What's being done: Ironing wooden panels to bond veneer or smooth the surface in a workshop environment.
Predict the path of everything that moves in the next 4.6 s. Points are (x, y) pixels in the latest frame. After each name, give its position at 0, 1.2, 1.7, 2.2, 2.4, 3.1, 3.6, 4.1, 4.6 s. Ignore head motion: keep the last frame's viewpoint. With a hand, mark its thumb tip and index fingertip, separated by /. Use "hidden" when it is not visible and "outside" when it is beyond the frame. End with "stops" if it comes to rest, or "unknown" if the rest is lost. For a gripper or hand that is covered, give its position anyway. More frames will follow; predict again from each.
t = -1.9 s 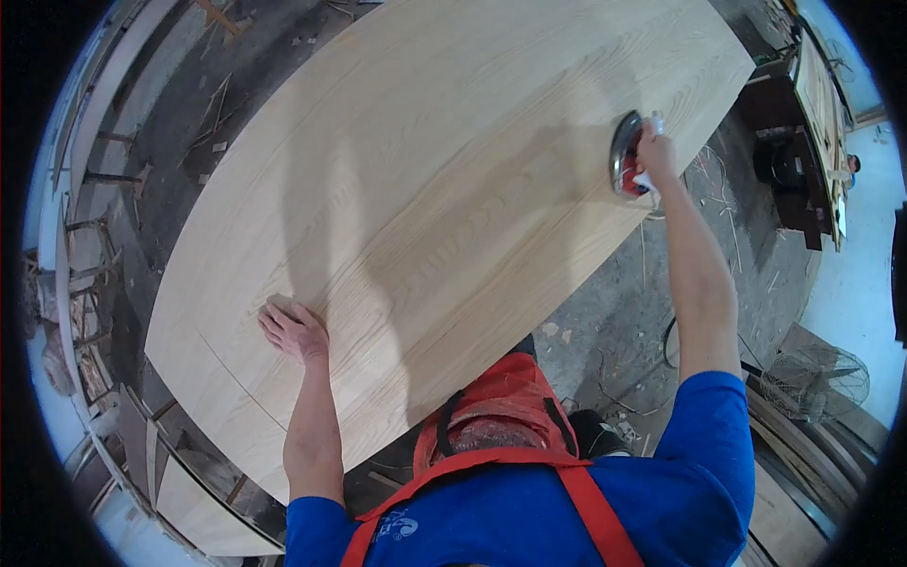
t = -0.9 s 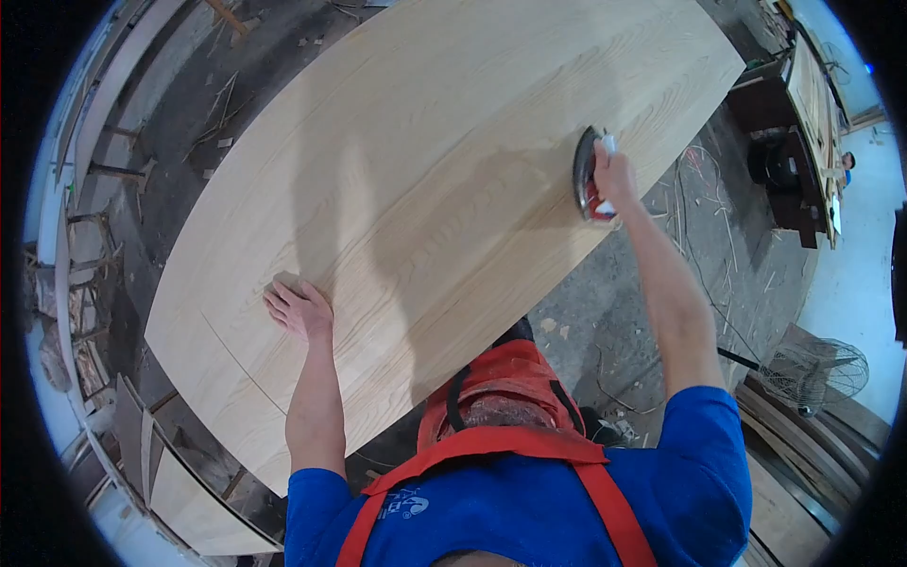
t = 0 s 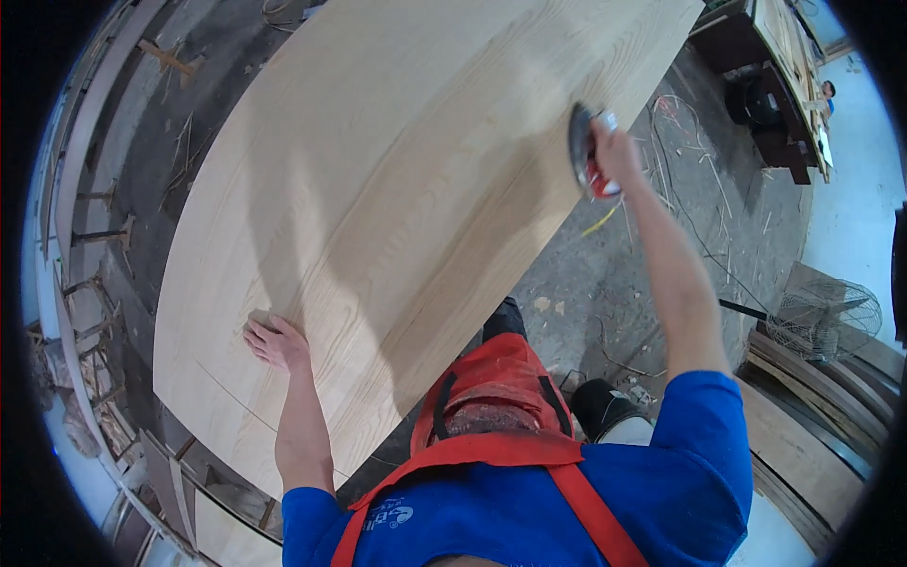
red and steel electric iron: (590, 152) (625, 170) (509, 272) (551, 130) (484, 165) (384, 160) (237, 274) (317, 88) (191, 263)
right hand: (594, 123)/(602, 147) (658, 156)/(640, 170) (523, 261)/(526, 280) (553, 87)/(559, 117) (482, 127)/(492, 153) (365, 129)/(372, 149) (219, 293)/(233, 289) (297, 63)/(308, 79) (164, 262)/(188, 253)

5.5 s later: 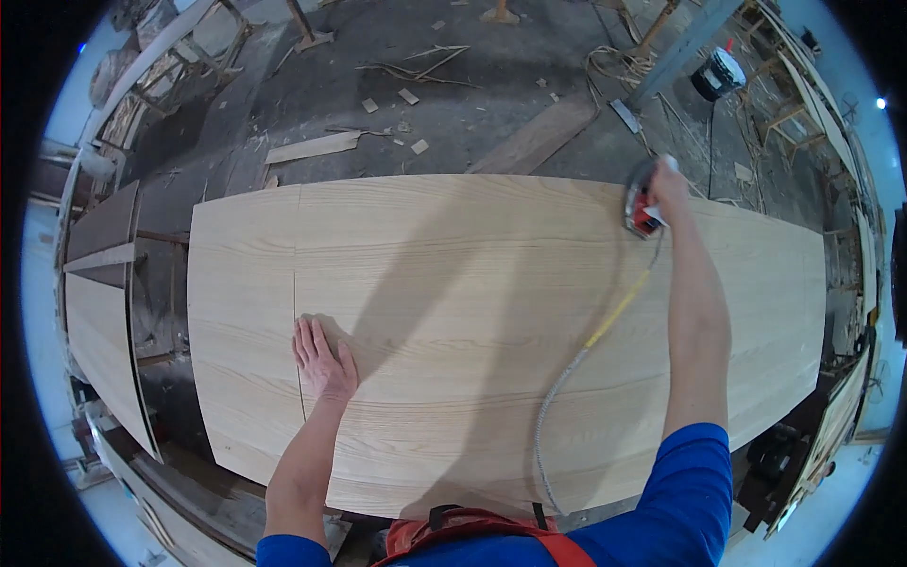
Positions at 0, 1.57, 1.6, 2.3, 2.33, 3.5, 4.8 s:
red and steel electric iron: (645, 197) (413, 264) (397, 266) (637, 261) (632, 265) (628, 325) (544, 378)
left hand: (342, 344)/(314, 319) (317, 358)/(281, 337) (317, 356)/(281, 335) (315, 351)/(284, 331) (314, 351)/(283, 332) (313, 347)/(286, 328) (307, 342)/(284, 323)
right hand: (658, 159)/(649, 180) (403, 236)/(414, 250) (382, 243)/(396, 256) (656, 221)/(642, 248) (651, 226)/(637, 252) (658, 293)/(636, 316) (571, 361)/(563, 378)

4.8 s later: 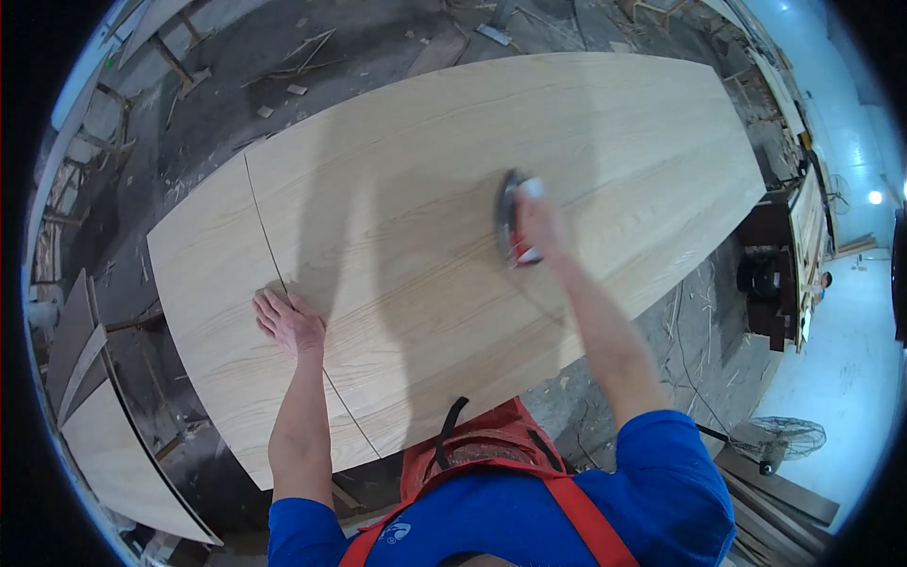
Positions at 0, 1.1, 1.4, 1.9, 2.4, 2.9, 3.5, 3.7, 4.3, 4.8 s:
red and steel electric iron: (517, 220) (505, 269) (461, 318) (648, 229) (473, 354) (617, 286) (518, 374) (485, 399) (613, 348) (517, 388)
right hand: (532, 191)/(534, 216) (516, 250)/(520, 266) (460, 329)/(472, 326) (666, 200)/(652, 223) (470, 356)/(483, 361) (640, 268)/(632, 291) (522, 376)/(522, 387) (481, 407)/(492, 406) (630, 336)/(618, 351) (518, 391)/(523, 391)

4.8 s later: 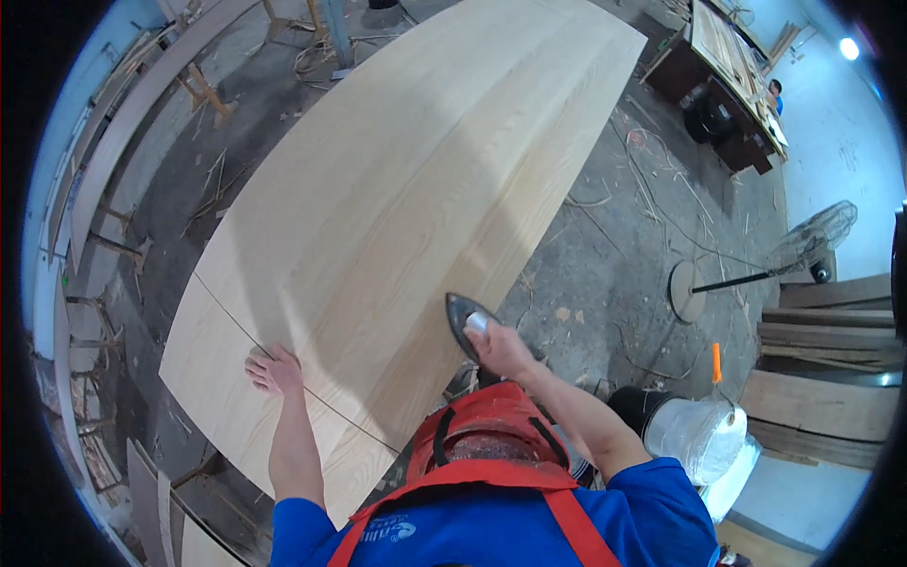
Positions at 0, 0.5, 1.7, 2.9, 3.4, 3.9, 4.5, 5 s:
red and steel electric iron: (472, 327) (534, 233) (304, 281) (210, 253) (223, 290) (234, 256) (219, 285) (278, 207)
short light wood veneer panel: (251, 404) (251, 404) (251, 404) (274, 418) (275, 402) (261, 412) stops
left hand: (273, 347)/(249, 355) (283, 359)/(255, 362) (295, 361)/(266, 363) (249, 478)/(260, 490) (241, 465)/(254, 474) (246, 406)/(226, 413) stops
right hand: (471, 328)/(483, 328) (532, 208)/(538, 233) (286, 274)/(311, 273) (185, 245)/(210, 247) (200, 282)/(226, 278) (213, 242)/(237, 244) (195, 281)/(215, 280) (257, 178)/(275, 199)

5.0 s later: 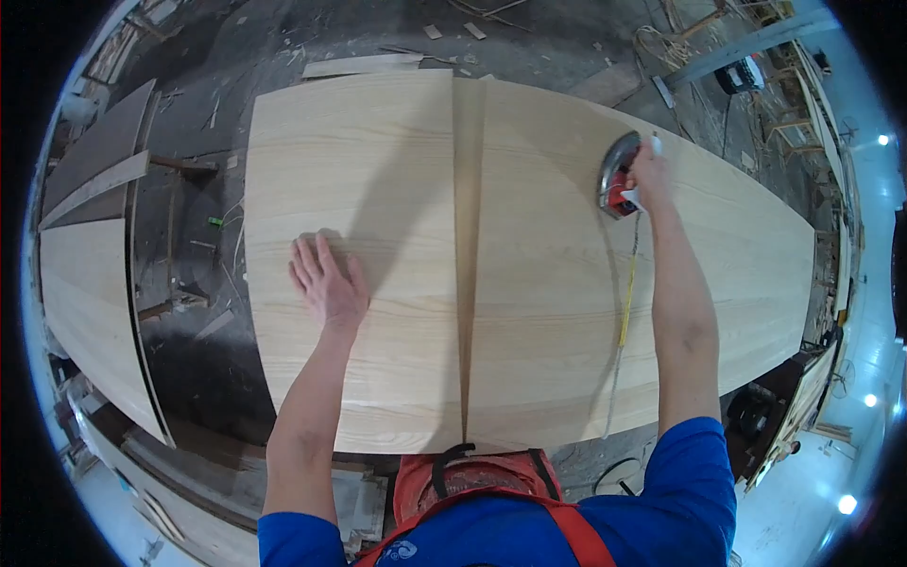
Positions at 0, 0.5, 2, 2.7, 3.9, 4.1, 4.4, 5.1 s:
red and steel electric iron: (621, 176) (508, 198) (625, 300) (624, 300) (643, 367) (579, 385) (490, 413) (578, 408)
right hand: (643, 136)/(627, 168) (504, 161)/(515, 185) (652, 275)/(628, 297) (649, 280)/(632, 304) (670, 350)/(646, 369) (601, 376)/(587, 390) (492, 417)/(500, 417) (599, 397)/(583, 409)

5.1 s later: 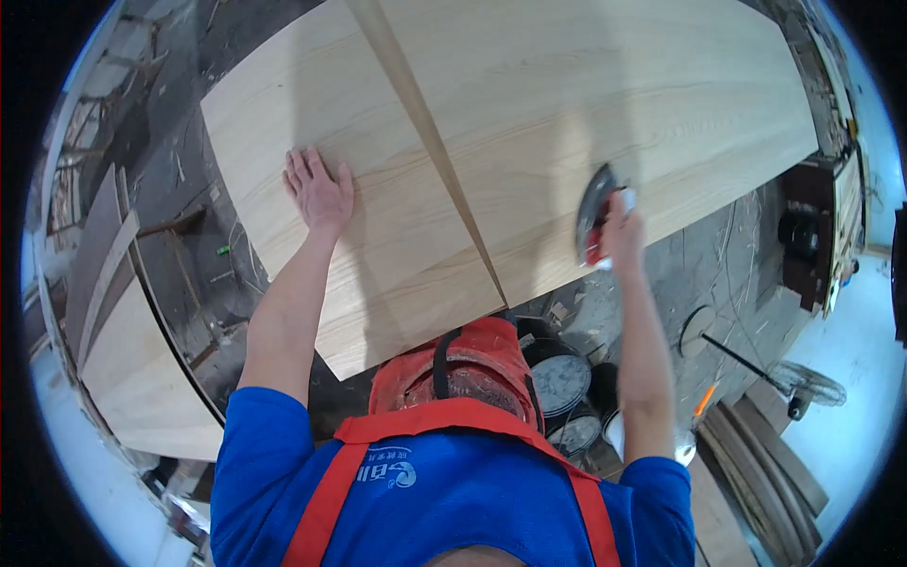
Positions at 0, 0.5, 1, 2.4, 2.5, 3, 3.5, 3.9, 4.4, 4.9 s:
red and steel electric iron: (599, 217) (558, 224) (546, 244) (572, 283) (582, 276) (582, 286) (525, 298) (600, 250) (689, 202) (560, 281)
left hand: (338, 166)/(304, 150) (335, 169)/(303, 152) (343, 166)/(311, 149) (306, 218)/(276, 200) (296, 228)/(265, 213) (293, 276)/(292, 285) (311, 257)/(278, 242) (481, 200)/(477, 157) (479, 203)/(483, 161) (489, 199)/(491, 157)
right hand: (612, 194)/(607, 218) (563, 214)/(565, 220) (550, 235)/(551, 235) (589, 271)/(582, 283) (599, 264)/(592, 278) (604, 267)/(590, 287) (531, 287)/(539, 291) (616, 228)/(614, 243) (709, 177)/(697, 201) (574, 277)/(568, 287)

